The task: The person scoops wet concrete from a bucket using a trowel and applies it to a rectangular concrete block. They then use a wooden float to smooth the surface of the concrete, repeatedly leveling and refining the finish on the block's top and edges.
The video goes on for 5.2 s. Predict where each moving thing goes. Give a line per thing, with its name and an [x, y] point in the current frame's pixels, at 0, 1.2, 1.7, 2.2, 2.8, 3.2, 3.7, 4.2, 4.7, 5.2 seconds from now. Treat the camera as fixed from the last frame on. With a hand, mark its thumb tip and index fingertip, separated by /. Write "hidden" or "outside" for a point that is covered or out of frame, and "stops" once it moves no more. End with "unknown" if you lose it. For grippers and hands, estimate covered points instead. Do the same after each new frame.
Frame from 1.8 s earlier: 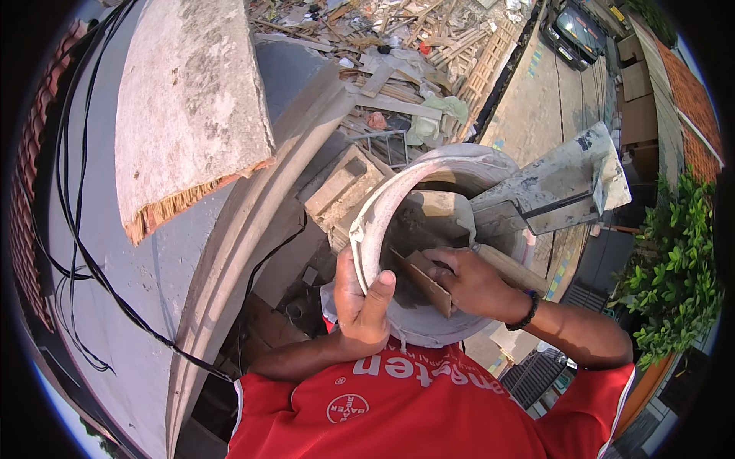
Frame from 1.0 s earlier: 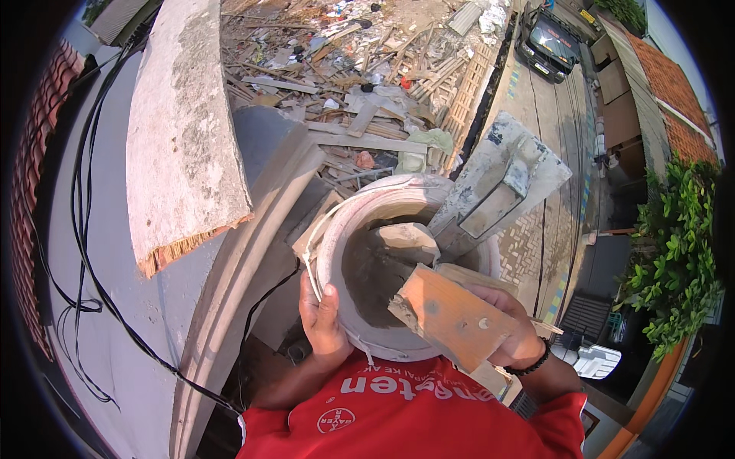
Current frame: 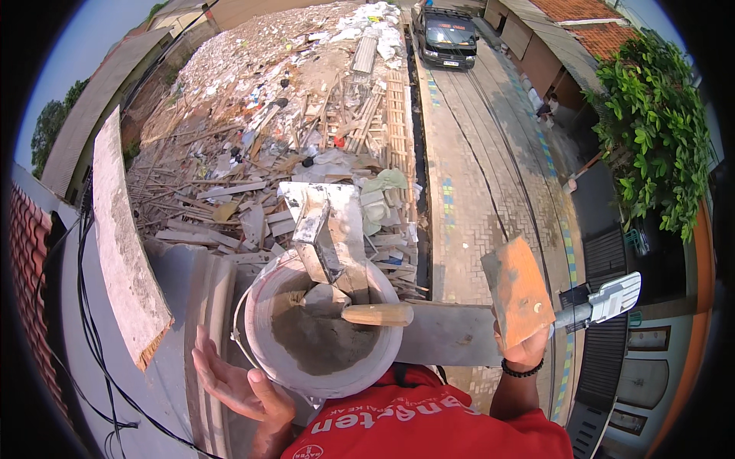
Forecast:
wooden float: [518, 290] [558, 395] [515, 391] [503, 375] [489, 356] [497, 355] [511, 339] [511, 342] [502, 335] [517, 341]
left hand: [252, 372]/[191, 347] [483, 301]/[484, 288] [467, 312]/[478, 300] [452, 308]/[454, 293] [435, 304]/[438, 298] [453, 311]/[452, 306] [453, 314]/[458, 303] [433, 314]/[436, 314] [438, 315]/[445, 311] [454, 316]/[461, 303]
right hand: [543, 302]/[520, 288] [558, 411]/[561, 395] [521, 396]/[520, 386] [510, 377]/[510, 367] [495, 356]/[494, 349] [502, 358]/[502, 349] [513, 345]/[512, 335] [514, 349]/[516, 337] [507, 341]/[503, 333] [522, 348]/[520, 335]

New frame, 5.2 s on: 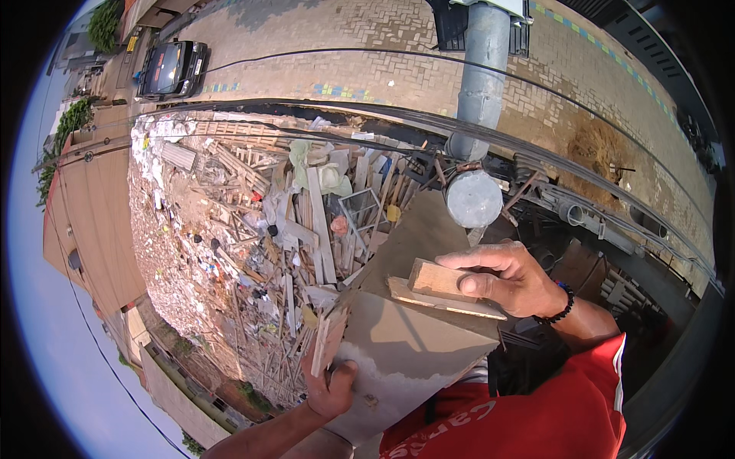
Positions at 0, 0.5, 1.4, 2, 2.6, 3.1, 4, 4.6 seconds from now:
wooden float: [442, 290] [441, 258] [418, 279] [464, 262] [432, 266] [477, 260] [418, 271] [473, 268]
right hand: [464, 286]/[442, 263] [458, 254]/[444, 229] [441, 275]/[422, 254] [480, 259]/[469, 238] [449, 260]/[433, 244] [496, 253]/[479, 238] [439, 261]/[419, 244] [494, 260]/[478, 239]

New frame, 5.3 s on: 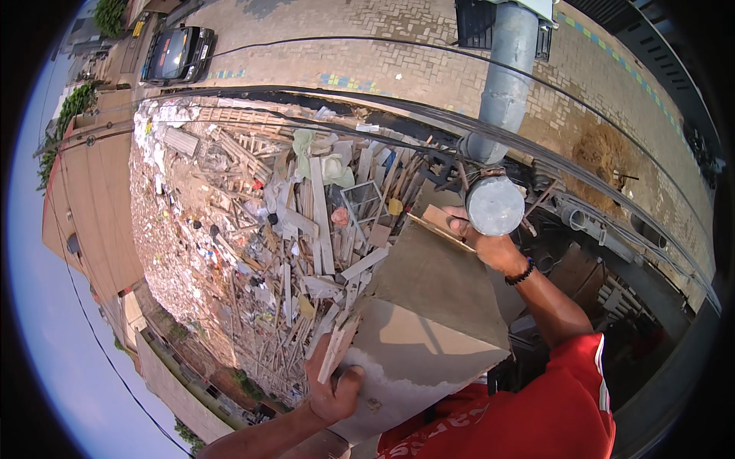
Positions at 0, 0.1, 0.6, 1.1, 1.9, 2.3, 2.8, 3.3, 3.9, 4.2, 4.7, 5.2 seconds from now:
wooden float: [440, 226] [436, 230] [447, 309] [463, 234] [516, 254] [504, 240] [462, 246] [458, 235] [454, 223] [466, 262] [455, 228] [446, 205]
left hand: [354, 370]/[349, 333] [354, 371]/[347, 335] [354, 370]/[352, 333] [355, 369]/[349, 332] [348, 375]/[348, 346] [341, 378]/[349, 362] [345, 377]/[346, 355] [342, 378]/[345, 351] [344, 379]/[349, 354] [347, 376]/[351, 353] [347, 377]/[348, 369] [343, 382]/[345, 356]
right hand: [453, 227]/[451, 213] [448, 227]/[442, 213] [475, 303]/[452, 278] [477, 233]/[474, 226] [522, 244]/[512, 229] [488, 216]/[481, 205] [477, 241]/[471, 226] [479, 209]/[476, 197] [484, 223]/[479, 200] [481, 258]/[471, 248] [492, 216]/[485, 210] [477, 202]/[470, 195]

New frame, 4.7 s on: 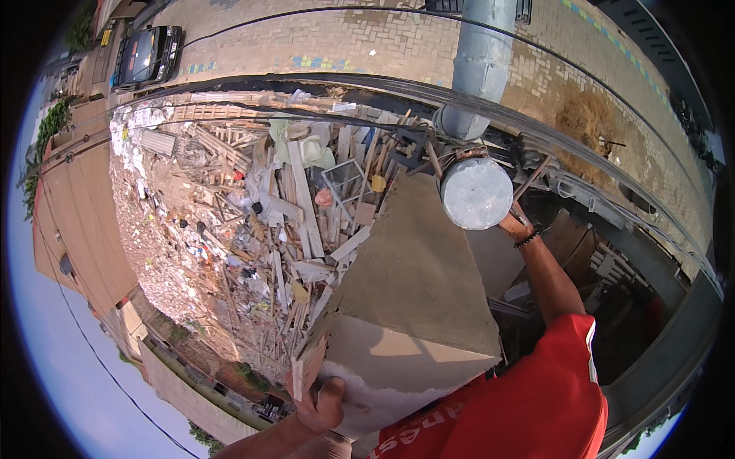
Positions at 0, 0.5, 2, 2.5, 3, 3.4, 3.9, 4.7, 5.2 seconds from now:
wooden float: [438, 209] [428, 183] [428, 190] [463, 270] [525, 276] [498, 232] hidden hidden hidden
left hand: [334, 381]/[334, 372] [330, 386]/[328, 361] [328, 384]/[328, 357] [325, 382]/[331, 365] [330, 378]/[329, 350] [329, 380]/[327, 349] [323, 381]/[322, 354] [317, 385]/[323, 373] [322, 385]/[321, 359]
right hand: [478, 193]/[470, 187] [461, 179]/[453, 171] [457, 192]/[456, 185] [478, 265]/[459, 245] [554, 269]/[525, 243] [498, 215]/[487, 209] [468, 190]/[461, 182] [464, 199]/[455, 186] [472, 194]/[463, 183]

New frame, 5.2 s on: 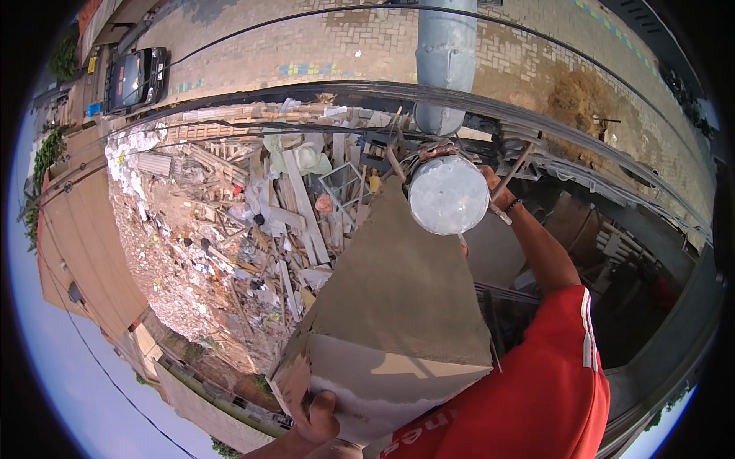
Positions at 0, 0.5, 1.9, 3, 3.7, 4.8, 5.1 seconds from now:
wooden float: hidden hidden [421, 194] [414, 175] [414, 246] [414, 229] [412, 284]
left hand: [323, 396]/[320, 370] [322, 397]/[329, 393] [336, 397]/[334, 390] [327, 389]/[325, 365] [336, 387]/[320, 351] stops
right hand: [465, 188]/[456, 177] [452, 192]/[445, 183] [452, 195]/[450, 181] [440, 182]/[434, 171] [427, 236]/[413, 224] [426, 216]/[415, 206] [435, 275]/[411, 255]

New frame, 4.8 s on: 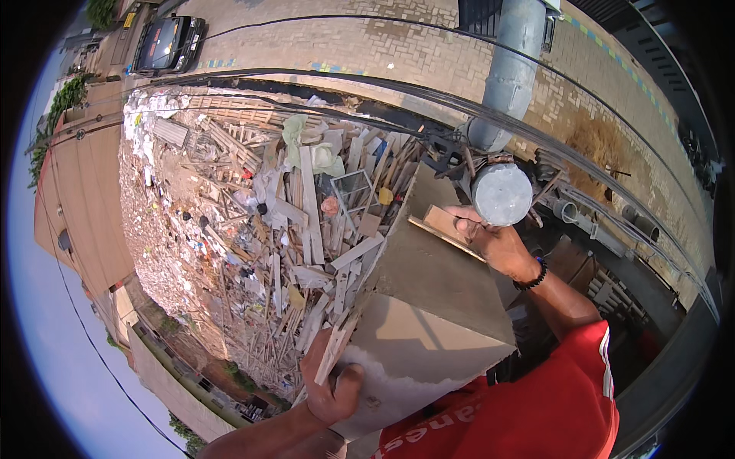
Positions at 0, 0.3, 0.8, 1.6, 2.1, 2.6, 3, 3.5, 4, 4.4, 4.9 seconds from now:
wooden float: [446, 232] [453, 272] [488, 237] [472, 245] [470, 241] [467, 238] [491, 288] [450, 227] [428, 198] [460, 233] hidden
left hand: [353, 369]/[348, 332] [351, 366]/[349, 329] [349, 368]/[348, 332] [345, 372]/[346, 339] [336, 373]/[341, 358] [331, 373]/[340, 356] [331, 369]/[338, 354] [324, 371]/[333, 359] [329, 374]/[337, 370] [336, 375]/[337, 351] [336, 376]/[343, 368]
right hand: [460, 221]/[450, 211] [476, 265]/[454, 246] [503, 229]/[493, 226] [483, 243]/[475, 226] [488, 206]/[478, 203] [476, 226]/[468, 223] [508, 271]/[494, 252] [470, 195]/[466, 195] [458, 200]/[451, 186] [481, 228]/[477, 211] [462, 197]/[461, 183]

